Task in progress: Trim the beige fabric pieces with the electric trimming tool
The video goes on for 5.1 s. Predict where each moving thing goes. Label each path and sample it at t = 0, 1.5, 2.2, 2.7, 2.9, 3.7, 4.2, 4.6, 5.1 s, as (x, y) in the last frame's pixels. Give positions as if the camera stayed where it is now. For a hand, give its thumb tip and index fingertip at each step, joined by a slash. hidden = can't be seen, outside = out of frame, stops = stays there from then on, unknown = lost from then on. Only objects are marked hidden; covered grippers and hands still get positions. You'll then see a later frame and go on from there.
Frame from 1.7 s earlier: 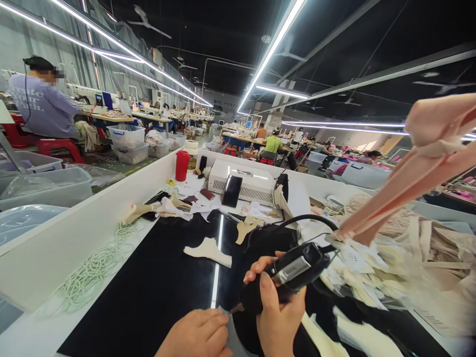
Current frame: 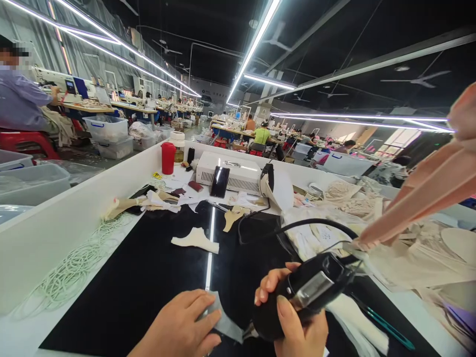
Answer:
black electric trimming tool: (305, 293) (309, 299) (313, 298) (245, 269) (237, 265) (228, 256) (226, 263) (227, 261) (269, 272)
translucent grey T-shaped fabric piece: (219, 317) (209, 307) (213, 311) (191, 311) (192, 311) (190, 308) (183, 309) (187, 310) (209, 321)
left hand: (221, 331)/(222, 314) (234, 342)/(236, 335) (195, 320)/(206, 306) (173, 314)/(178, 315) (173, 315)/(178, 313) (177, 317)/(184, 300) (163, 303)/(178, 296) (160, 309)/(180, 309) (173, 318)/(195, 325)
right hand: (281, 287)/(288, 270) (285, 288)/(294, 276) (284, 291)/(293, 275) (222, 265)/(237, 250) (215, 261)/(230, 248) (203, 256)/(218, 245) (202, 262)/(216, 249) (204, 260)/(220, 248) (244, 265)/(260, 255)

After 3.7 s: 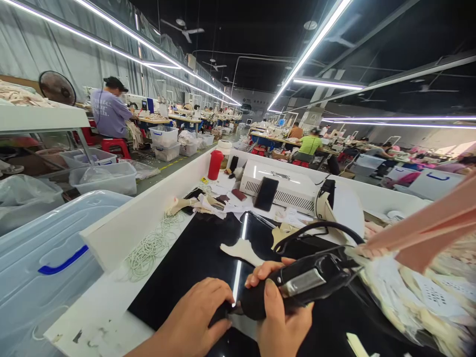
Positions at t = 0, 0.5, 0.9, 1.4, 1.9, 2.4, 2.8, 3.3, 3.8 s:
black electric trimming tool: (299, 284) (298, 291) (299, 289) (365, 324) (362, 319) (346, 305) (345, 301) (375, 335) (358, 322)
translucent grey T-shaped fabric piece: (238, 321) (234, 321) (236, 323) (262, 347) (270, 348) (267, 344) (267, 345) (265, 342) (263, 332)
left hand: (224, 326)/(233, 311) (214, 306)/(228, 305) (210, 311)/(230, 319) (224, 326)/(246, 344) outside/(269, 342) outside/(268, 344) outside/(266, 342) outside/(264, 337) outside/(261, 327)
right hand: (267, 274)/(283, 266) (266, 281)/(282, 270) (270, 280)/(286, 270) (326, 303)/(343, 295) (324, 295)/(343, 292) (312, 286)/(332, 281) (316, 283)/(332, 280) (333, 310)/(347, 298) (321, 302)/(336, 291)

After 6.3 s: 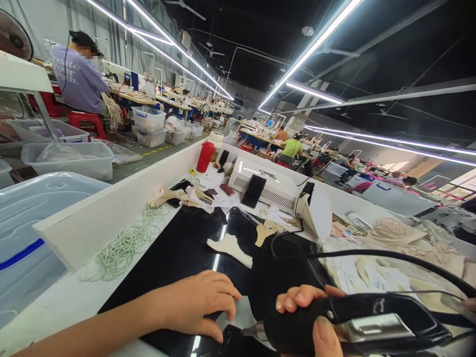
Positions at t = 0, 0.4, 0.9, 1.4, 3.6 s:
black electric trimming tool: (357, 325) (363, 328) (336, 305) (351, 322) outside
translucent grey T-shaped fabric piece: (241, 315) (236, 303) (237, 308) (239, 316) (251, 328)
left hand: (231, 350)/(232, 329) (209, 271)/(220, 284) (226, 315)/(234, 317) outside/(252, 325) (240, 341)/(244, 348)
right hand: (320, 311)/(328, 290) (327, 310)/(339, 294) (305, 287)/(321, 279) (312, 301)/(329, 293) (353, 329)/(372, 319)

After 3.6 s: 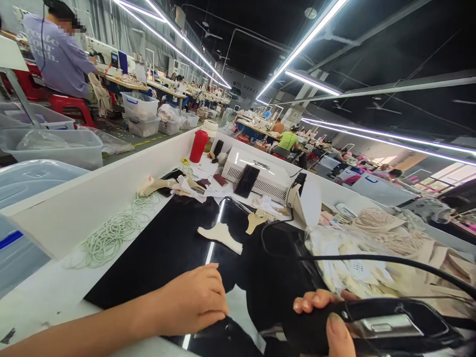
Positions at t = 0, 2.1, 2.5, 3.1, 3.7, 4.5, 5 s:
black electric trimming tool: (368, 329) hidden (354, 334) (338, 323) (353, 327) (340, 280) (344, 262)
translucent grey T-shaped fabric piece: (237, 307) (240, 312) (236, 319) (233, 317) (233, 318) (226, 311) (227, 285)
left hand: (226, 319)/(230, 325) outside/(239, 335) outside/(229, 340) outside/(248, 330) outside/(247, 330) (213, 305)/(219, 300) (216, 287)/(214, 283)

